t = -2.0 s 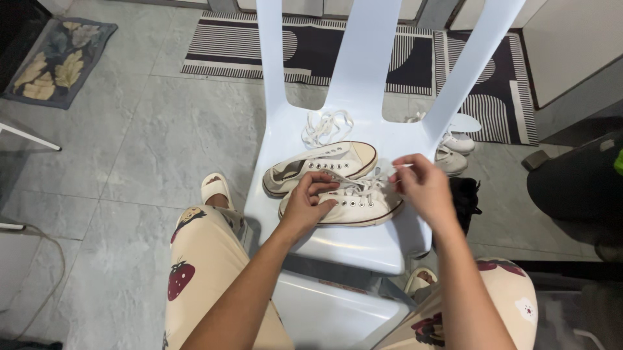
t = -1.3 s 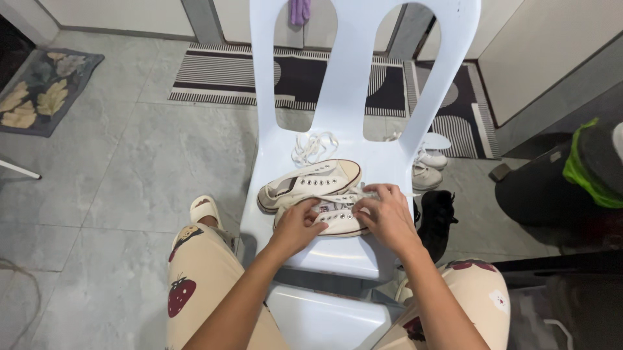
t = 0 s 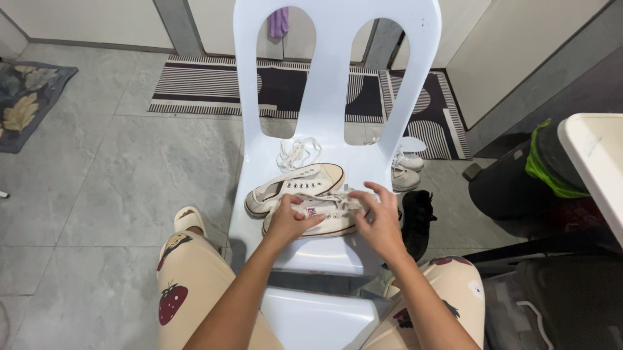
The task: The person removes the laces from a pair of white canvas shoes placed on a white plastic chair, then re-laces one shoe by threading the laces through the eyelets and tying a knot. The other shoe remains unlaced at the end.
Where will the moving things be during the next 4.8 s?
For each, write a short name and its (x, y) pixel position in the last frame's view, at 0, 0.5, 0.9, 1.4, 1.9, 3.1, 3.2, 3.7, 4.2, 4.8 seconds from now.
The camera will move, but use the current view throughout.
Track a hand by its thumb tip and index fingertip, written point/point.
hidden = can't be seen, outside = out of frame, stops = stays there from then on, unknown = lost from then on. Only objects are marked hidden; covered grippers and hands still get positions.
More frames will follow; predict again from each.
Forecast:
left hand: (321, 222)/(298, 205) (315, 213)/(308, 212) (316, 219)/(305, 208) (316, 212)/(306, 211) (316, 215)/(304, 211) (319, 221)/(310, 217) (319, 221)/(310, 216) (318, 220)/(307, 214) stops
right hand: (356, 213)/(350, 198) (354, 204)/(354, 200) (367, 197)/(371, 186) (350, 205)/(352, 202) (343, 211)/(342, 200) (338, 197)/(347, 201) (335, 200)/(344, 203) (362, 183)/(363, 186) (352, 188)/(350, 189) (381, 162)/(377, 157)

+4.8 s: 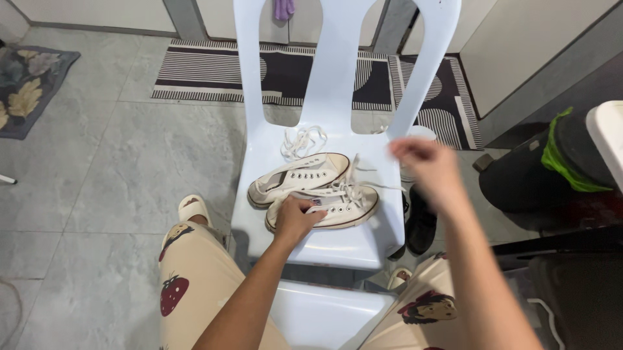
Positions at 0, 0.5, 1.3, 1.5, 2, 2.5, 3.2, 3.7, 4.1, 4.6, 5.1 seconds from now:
left hand: (326, 214)/(313, 207) (324, 214)/(313, 207) (324, 213)/(312, 208) (324, 214)/(312, 207) (323, 214)/(311, 207) (323, 214)/(310, 207) (320, 206)/(318, 188) (321, 207)/(318, 185) (334, 201)/(326, 200) (338, 201)/(331, 203) (346, 211)/(326, 209)
right hand: (396, 156)/(391, 150) (346, 198)/(349, 199) (374, 192)/(374, 187) (349, 190)/(352, 186) (345, 200)/(350, 196) (345, 199)/(351, 197) (345, 200)/(349, 192) (345, 199)/(351, 199) (337, 227)/(339, 224) (362, 192)/(361, 185) (362, 191)/(362, 184)

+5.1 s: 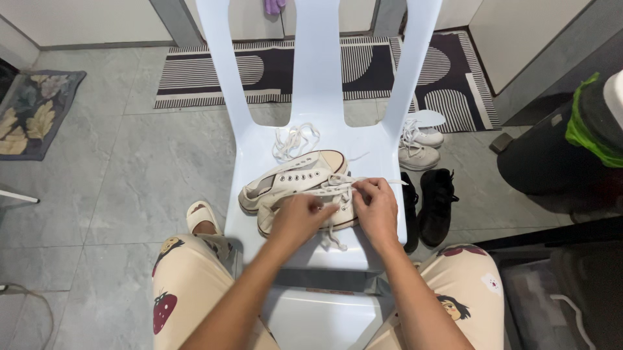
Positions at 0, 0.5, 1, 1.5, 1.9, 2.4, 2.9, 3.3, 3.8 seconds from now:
white shoelace: (338, 199) (329, 211) (329, 210) (330, 217) (322, 224) (314, 219) (320, 200) (369, 182) (339, 184)
left hand: (337, 214)/(318, 213) (322, 210)/(318, 209) (322, 232)/(317, 237) (324, 201)/(330, 205) (323, 210)/(323, 208) (294, 174)/(299, 174) (304, 176)/(310, 169) (334, 213)/(332, 202) (328, 180)/(331, 175)
right hand: (354, 192)/(355, 184) (351, 192)/(351, 184) (347, 203)/(340, 186) (331, 234)/(323, 226) (342, 215)/(336, 207) (349, 204)/(348, 195) (355, 194)/(356, 192) (415, 170)/(411, 168) (343, 215)/(344, 196)

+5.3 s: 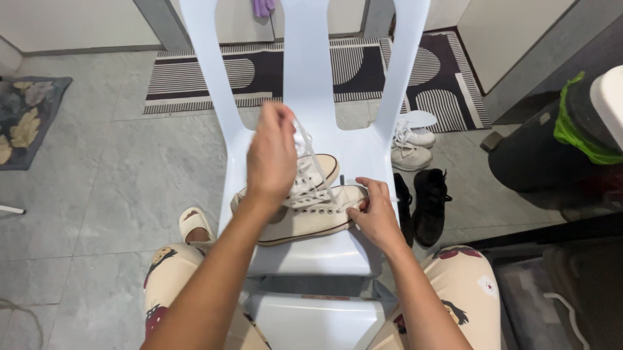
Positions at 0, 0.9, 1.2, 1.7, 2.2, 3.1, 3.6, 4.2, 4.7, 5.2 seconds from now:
white shoelace: (310, 156) (253, 121) (279, 130) (294, 171) (313, 178) (349, 134) (360, 139) (347, 157) (336, 149) (333, 150)
white shoelace: (283, 146) (283, 146) (283, 146) (283, 146) (283, 146) (283, 146) (283, 146) (297, 140) (275, 135) (277, 138)
left hand: (285, 119)/(284, 117) (163, 58)/(165, 52) (235, 88)/(237, 84) (276, 165)/(277, 150) (272, 180)/(269, 159) (351, 164)/(338, 138) (344, 150)/(357, 138) (277, 164)/(303, 148) (278, 142)/(263, 128) (290, 213)/(275, 184)
right hand: (350, 211)/(357, 180) (338, 208)/(337, 189) (327, 201)/(329, 198) (345, 180)/(342, 182) (353, 188)/(350, 187) (355, 134)/(349, 129) (358, 152)/(361, 144) (354, 163)/(362, 149) (338, 166)/(348, 142) (353, 206)/(366, 184)

